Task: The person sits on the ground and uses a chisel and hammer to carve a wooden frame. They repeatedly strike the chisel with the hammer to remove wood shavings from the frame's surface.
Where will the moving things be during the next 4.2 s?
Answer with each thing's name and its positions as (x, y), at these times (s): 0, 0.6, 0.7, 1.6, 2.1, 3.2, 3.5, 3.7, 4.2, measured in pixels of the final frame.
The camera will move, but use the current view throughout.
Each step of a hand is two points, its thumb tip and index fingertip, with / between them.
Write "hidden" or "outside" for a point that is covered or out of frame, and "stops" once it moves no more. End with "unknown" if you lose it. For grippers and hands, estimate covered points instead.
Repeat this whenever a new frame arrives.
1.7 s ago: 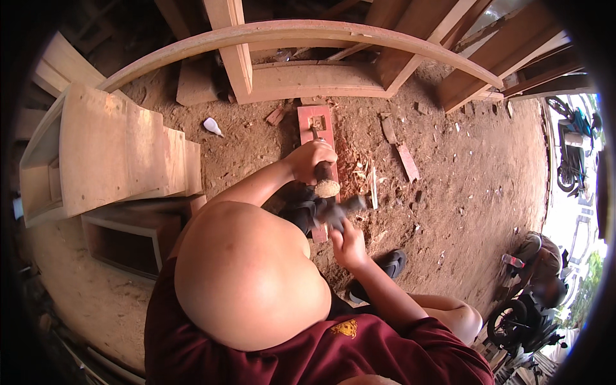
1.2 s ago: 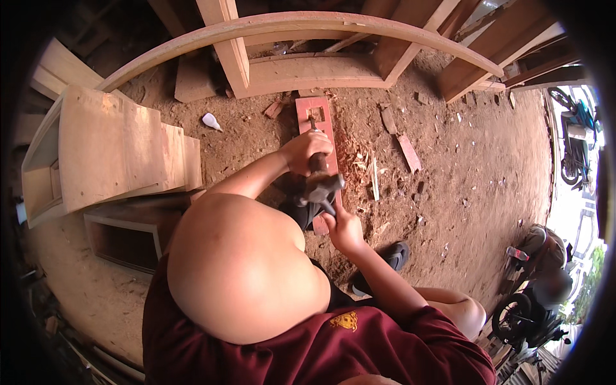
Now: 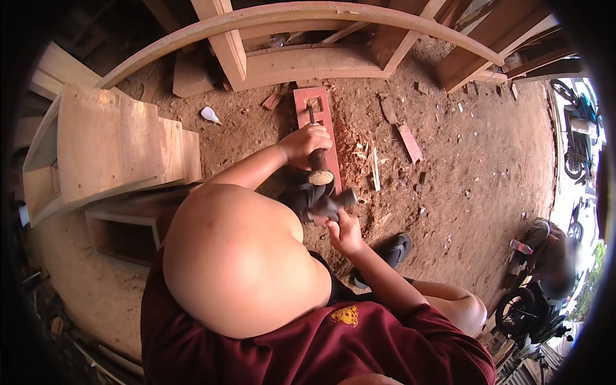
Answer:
wood-handled chisel: (316, 146) (314, 147) (313, 146) (312, 150) (269, 68) (304, 74) (307, 74) (306, 75) (317, 81)
ball-peen hammer with black handle: (339, 219) (336, 203) (335, 208) (390, 191) (389, 210) (403, 202) (403, 192) (401, 176) (402, 81)
left hand: (321, 159)/(318, 151) (322, 156)/(318, 149) (321, 155)/(317, 148) (316, 164)/(316, 163) (278, 56)/(280, 66) (318, 64)/(308, 75) (321, 65)/(310, 75) (322, 67)/(313, 75) (333, 82)/(331, 77)
right hand: (323, 219)/(330, 213) (325, 205)/(339, 204) (324, 211)/(338, 211) (390, 183)/(381, 196) (390, 206)/(382, 221) (407, 194)/(396, 210) (408, 185)/(395, 201) (407, 170)/(393, 188) (387, 79)/(380, 99)

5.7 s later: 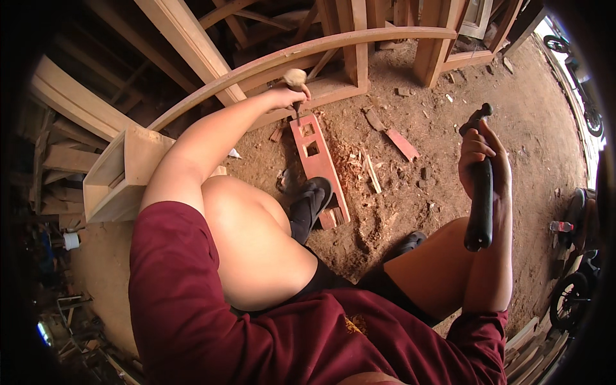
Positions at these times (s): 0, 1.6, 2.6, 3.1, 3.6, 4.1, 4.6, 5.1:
wood-handled chisel: (295, 96) (280, 117) (300, 101) (297, 97) (304, 100) (305, 110) (302, 112) (308, 117)
ball-peen hammer with black handle: (480, 168) (471, 181) (430, 182) (428, 181) (402, 129) (324, 111) (330, 118) (336, 109)
left hand: (305, 100)/(307, 100) (291, 117)/(292, 117) (312, 99)/(312, 100) (306, 89)/(303, 98) (314, 95)/(311, 102) (318, 103)/(318, 103) (314, 105)/(315, 101) (321, 117)/(319, 110)
right hand: (483, 122)/(486, 133) (473, 149)/(461, 148) (426, 162)/(420, 169) (423, 164)/(419, 171) (393, 119)/(396, 134) (314, 105)/(330, 118) (321, 112)/(337, 128) (328, 110)/(338, 127)

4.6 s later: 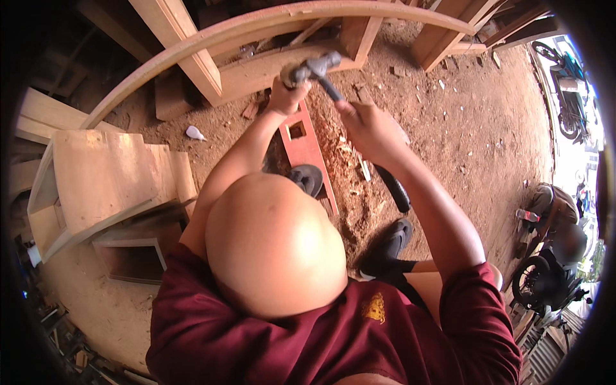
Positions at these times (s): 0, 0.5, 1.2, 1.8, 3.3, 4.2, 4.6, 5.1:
wood-handled chisel: (292, 90) (299, 95) (302, 99) (312, 120) (302, 137) (286, 129) (281, 130) (301, 135)
ball-peen hammer with black handle: (346, 110) (364, 104) (435, 120) (352, 155) (371, 189) (380, 186) (384, 186) (363, 203)
left hand: (309, 82)/(308, 76) (315, 97)/(312, 88) (315, 105)/(312, 92) (326, 129)/(323, 119) (301, 122)/(306, 129) (288, 114)/(294, 119) (285, 114)/(294, 120) (302, 118)/(305, 124)
right hand: (339, 103)/(351, 122) (358, 107)/(358, 125) (404, 122)/(387, 129) (348, 155)/(348, 164) (369, 193)/(365, 206) (380, 193)/(371, 207) (387, 189)/(375, 204) (353, 201)/(357, 203)

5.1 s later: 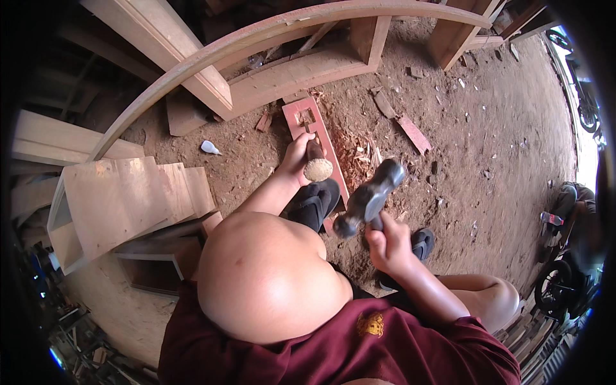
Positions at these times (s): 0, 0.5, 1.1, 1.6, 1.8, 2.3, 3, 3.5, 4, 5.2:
wood-handled chisel: (314, 150) (314, 151) (318, 154) (318, 161) (315, 163) (313, 162) (291, 160) (281, 142) (297, 112) (294, 165)
ball-peen hammer with black handle: (375, 223) (342, 209) (360, 231) (351, 228) (343, 221) (345, 222) (390, 228) (418, 215) (418, 221) (410, 220)
left hand: (313, 132)/(317, 138) (314, 132)/(319, 140) (314, 136)/(319, 142) (315, 142)/(320, 149) (314, 143)/(319, 150) (313, 144)/(317, 150) (298, 149)/(296, 155) (290, 141)/(283, 143) (303, 115)/(296, 107) (293, 147)/(306, 150)
right hand: (364, 224)/(370, 223) (336, 216)/(347, 214) (339, 220)/(347, 214) (339, 227)/(348, 220) (337, 226)/(347, 219) (340, 225)/(348, 223) (386, 233)/(389, 237) (412, 211)/(412, 222) (410, 215)/(412, 226) (404, 215)/(405, 225)

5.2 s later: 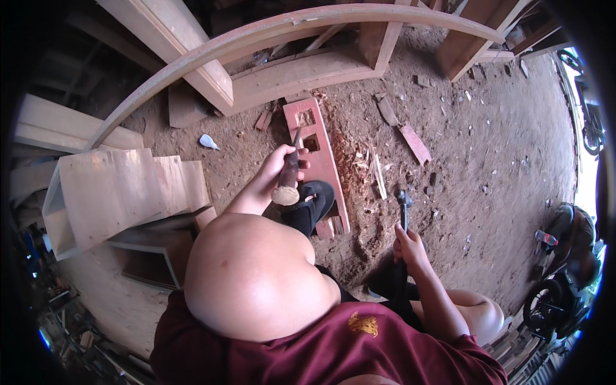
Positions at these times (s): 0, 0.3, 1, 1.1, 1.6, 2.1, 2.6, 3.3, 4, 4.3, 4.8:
wood-handled chisel: (291, 167) (292, 160) (289, 178) (285, 173) (292, 139) (270, 93) (282, 94) (303, 93) (300, 88) (296, 89) (312, 98)
ball-peen hammer with black handle: (403, 231) (401, 230) (392, 236) (392, 234) (392, 234) (394, 234) (395, 236) (392, 235) (394, 234) (397, 230) (501, 135)
left hand: (292, 148)/(305, 152) (298, 145)/(306, 150) (305, 178)/(295, 176) (296, 162)/(293, 166) (288, 132)/(302, 126) (288, 91)/(282, 88) (288, 87)/(290, 80) (312, 77)/(312, 86) (312, 72)/(312, 82) (309, 74)/(309, 85) (334, 97)/(329, 94)
right hand: (397, 226)/(398, 236) (394, 226)/(396, 238) (383, 232)/(386, 242) (384, 231)/(387, 241) (384, 232)/(387, 241) (387, 228)/(391, 241) (387, 229)/(392, 241) (387, 227)/(391, 240) (388, 229)/(391, 241) (395, 224)/(393, 237) (522, 133)/(468, 139)

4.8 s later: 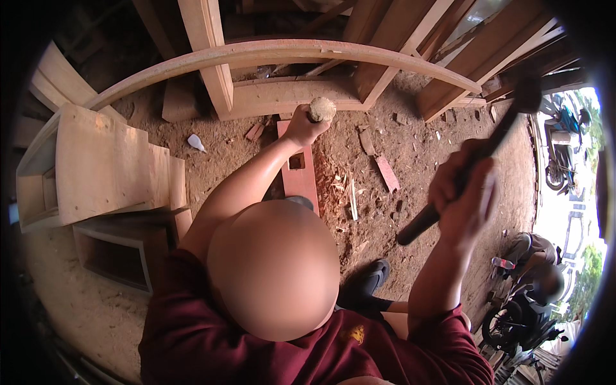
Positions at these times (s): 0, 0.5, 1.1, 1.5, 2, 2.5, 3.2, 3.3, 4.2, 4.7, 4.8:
wood-handled chisel: (312, 118) (314, 120) (310, 121) (309, 121) (311, 123) (313, 128) (315, 145) (320, 154) (315, 168) (319, 172) (322, 170)
ball-peen hammer with black handle: (476, 162) (422, 129) (466, 139) (412, 126) (362, 206) (436, 187) (352, 177) (360, 177) (363, 228) (340, 219) (357, 230)
left hand: (332, 121)/(327, 118) (329, 125)/(329, 121) (328, 122)/(323, 120) (327, 122)/(323, 118) (330, 126)/(326, 124) (331, 130)/(328, 125) (334, 160)/(337, 152) (334, 164)/(337, 156) (334, 172)/(321, 170) (323, 181)/(322, 173) (326, 182)/(324, 174)
right hand: (491, 160)/(454, 164) (409, 125)/(395, 141) (443, 127)/(419, 132) (404, 118)/(392, 138) (361, 191)/(354, 204) (452, 188)/(414, 199) (354, 175)/(350, 187) (356, 174)/(351, 189) (365, 231)/(356, 244) (334, 218)/(336, 224) (347, 230)/(338, 233)

